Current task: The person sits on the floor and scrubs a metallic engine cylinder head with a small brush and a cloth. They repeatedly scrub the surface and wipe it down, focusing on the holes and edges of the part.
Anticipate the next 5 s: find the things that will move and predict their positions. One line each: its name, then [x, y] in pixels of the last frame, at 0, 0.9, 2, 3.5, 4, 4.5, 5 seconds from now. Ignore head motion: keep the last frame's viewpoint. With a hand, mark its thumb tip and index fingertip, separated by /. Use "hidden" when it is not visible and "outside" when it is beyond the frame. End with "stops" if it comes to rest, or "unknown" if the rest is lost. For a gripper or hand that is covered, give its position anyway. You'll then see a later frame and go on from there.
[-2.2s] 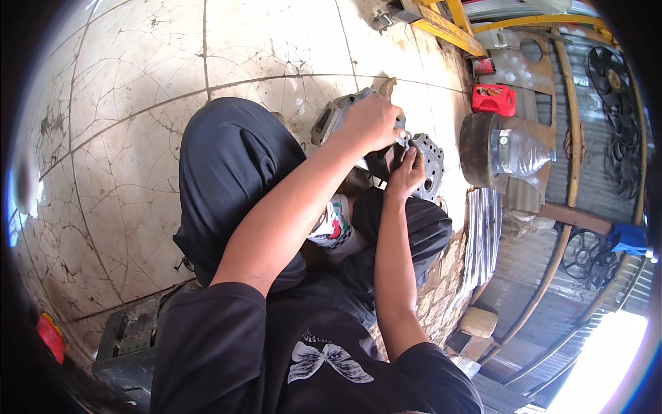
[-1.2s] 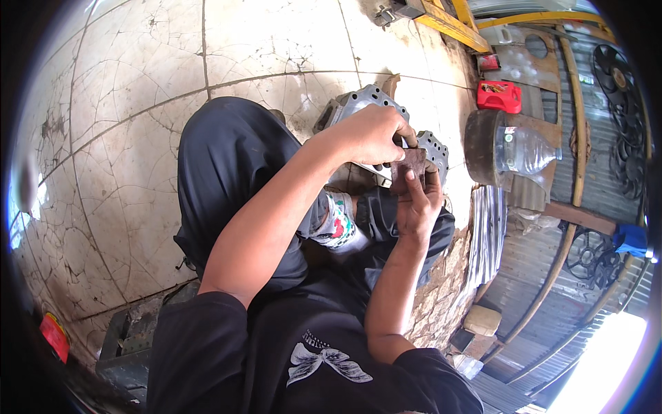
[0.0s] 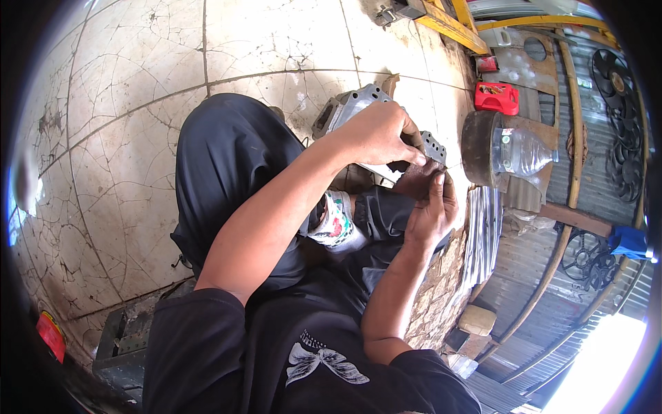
small brown abrasive cloth (sandpaper): [419, 179] [417, 177] [418, 180] [410, 178] [403, 175] [407, 174] [415, 168]
left hand: [418, 164]/[413, 151] [418, 163]/[419, 151] [416, 158]/[419, 150] [418, 161]/[421, 154] [403, 163]/[409, 155] [409, 165]/[410, 156] [411, 159]/[411, 147]
right hand: [441, 175]/[433, 165] [434, 171]/[433, 162] [430, 176]/[431, 160] [417, 171]/[423, 164] [409, 177]/[416, 166] stops

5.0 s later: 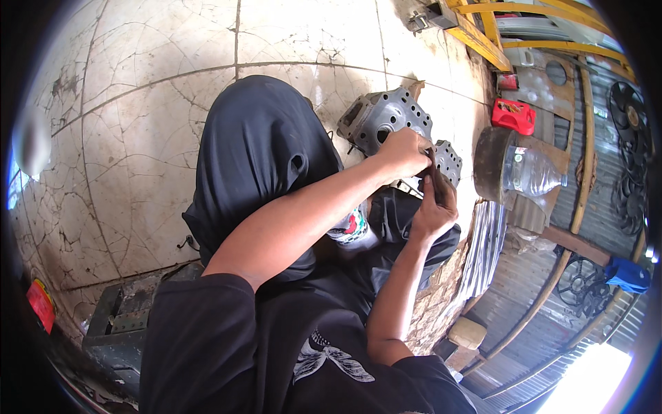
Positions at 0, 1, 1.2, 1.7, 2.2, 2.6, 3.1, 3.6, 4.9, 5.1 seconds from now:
small brown abrasive cloth (sandpaper): [433, 176] [422, 112] [418, 105] [412, 102] [412, 107] [417, 109] [412, 102] [412, 107] [410, 179] [409, 179]
left hand: [431, 166]/[432, 155] [395, 88]/[390, 84] [385, 91]/[375, 90] [391, 102]/[370, 93] [390, 101]/[371, 94] [392, 99]/[372, 96] [399, 100]/[371, 96] [394, 91]/[374, 95] [406, 94]/[382, 97] [392, 80]/[377, 87]
right hand: [429, 179]/[435, 172] [427, 118]/[432, 112] [426, 109]/[423, 103] [418, 107]/[411, 101] [410, 105]/[415, 115] [415, 98]/[410, 106] [413, 109]/[418, 108] [419, 101]/[412, 102] [422, 175]/[417, 159] [421, 173]/[416, 158]

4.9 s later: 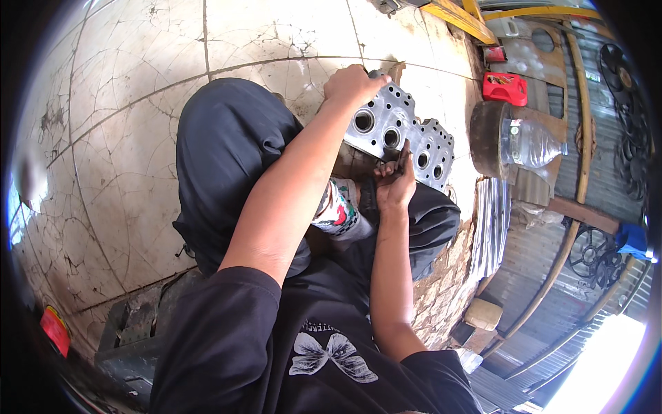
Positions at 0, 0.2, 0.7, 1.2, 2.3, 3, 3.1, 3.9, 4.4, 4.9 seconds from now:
small brown abrasive cloth (sandpaper): [399, 161] [398, 161] [397, 158] [413, 141] [393, 102] [387, 99] [385, 99] [418, 145] [402, 130] [338, 48]
left hand: [381, 74]/[358, 82] [365, 62]/[353, 71] [352, 65]/[350, 68] [353, 65]/[352, 70] [357, 64]/[353, 71] [356, 66]/[353, 72] [357, 66]/[353, 73] [399, 40]/[381, 33] [403, 121]/[403, 98] [356, 59]/[355, 44]
right hand: [411, 155]/[404, 139] [410, 153]/[403, 138] [407, 152]/[401, 138] [419, 137]/[415, 126] [386, 103]/[390, 92] [384, 99]/[386, 89] [382, 98]/[386, 87] [405, 138]/[414, 136] [409, 131]/[412, 117] [392, 121]/[391, 112]

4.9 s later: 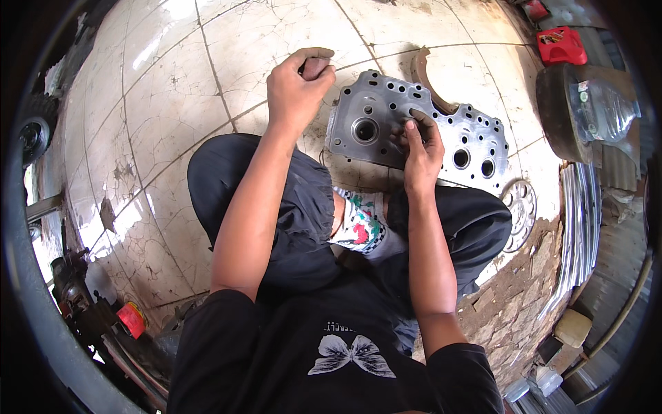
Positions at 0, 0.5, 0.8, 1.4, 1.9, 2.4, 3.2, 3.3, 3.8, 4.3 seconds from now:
small brown abrasive cloth (sandpaper): [314, 68] [339, 107] [321, 115] [324, 117] [329, 106] [331, 127] [329, 134] [328, 134] [324, 125] [334, 136]
left hand: [336, 71]/[332, 57] [340, 118]/[331, 102] [329, 121]/[321, 114] [332, 119]/[322, 124] [334, 109]/[323, 114] [334, 129]/[322, 130] [334, 138]/[318, 134] [337, 141]/[320, 137] [330, 135]/[318, 130] [331, 142]/[324, 137]
right hand: [409, 122]/[410, 112] [402, 123]/[399, 117] [391, 114]/[393, 109] [388, 126]/[391, 120] [384, 130]/[387, 125] [387, 131]/[390, 125] [400, 95]/[416, 71] [404, 86]/[419, 65] [404, 87]/[412, 70] [407, 88]/[414, 73]

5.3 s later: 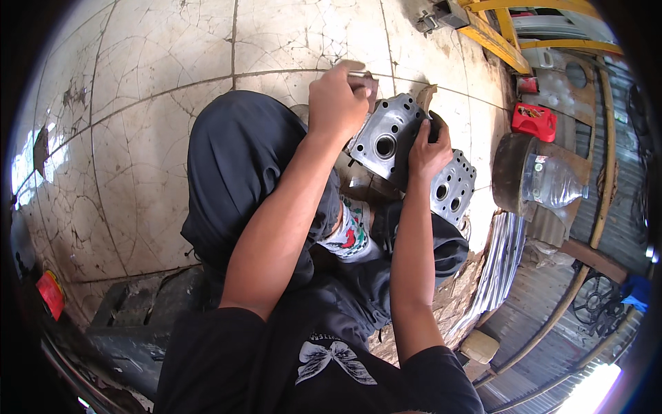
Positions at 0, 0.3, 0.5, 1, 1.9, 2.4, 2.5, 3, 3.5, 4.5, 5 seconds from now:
small brown abrasive cloth (sandpaper): [363, 88] [356, 89] [349, 100] [335, 125] [343, 128] [347, 104] [349, 107] [346, 113] [348, 102] [351, 101] [343, 100]
left hand: [369, 91]/[363, 76] [354, 87]/[349, 76] [344, 106]/[339, 101] [361, 105]/[348, 124] [385, 123]/[356, 119] [398, 104]/[364, 99] [398, 109]/[364, 103] [384, 107]/[358, 104] [390, 102]/[365, 96] [421, 123]/[374, 95] [433, 132]/[373, 134]

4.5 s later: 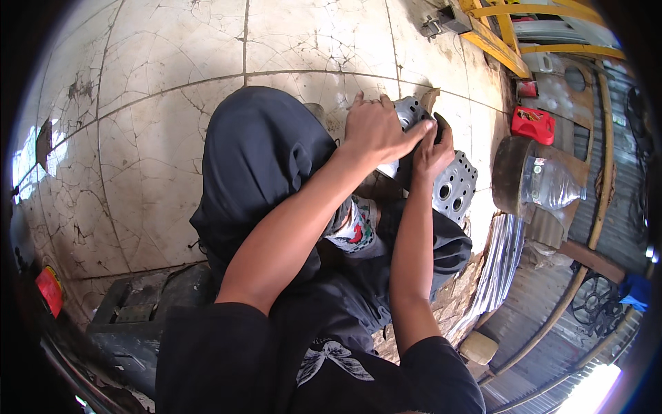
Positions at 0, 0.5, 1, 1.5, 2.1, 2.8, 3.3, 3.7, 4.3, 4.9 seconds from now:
small brown abrasive cloth (sandpaper): [358, 100] [350, 99] [347, 102] [344, 104] [407, 117] [409, 164] [407, 161] [404, 147] [405, 140] [404, 137]
left hand: [425, 123]/[379, 96] [437, 131]/[378, 133] [431, 141]/[378, 122] [412, 130]/[375, 92] [404, 110]/[403, 94] [392, 111]/[382, 105] [387, 117]/[369, 114] [389, 119]/[371, 114] [389, 116]/[370, 112] [389, 117]/[368, 110]
right hand: [434, 120]/[436, 115] [434, 117]/[436, 112] [435, 119]/[435, 115] [434, 118]/[435, 112] [436, 124]/[435, 118] [414, 170]/[414, 158] [391, 157]/[405, 156] [387, 147]/[400, 143] [388, 145]/[402, 139] [388, 143]/[402, 135]

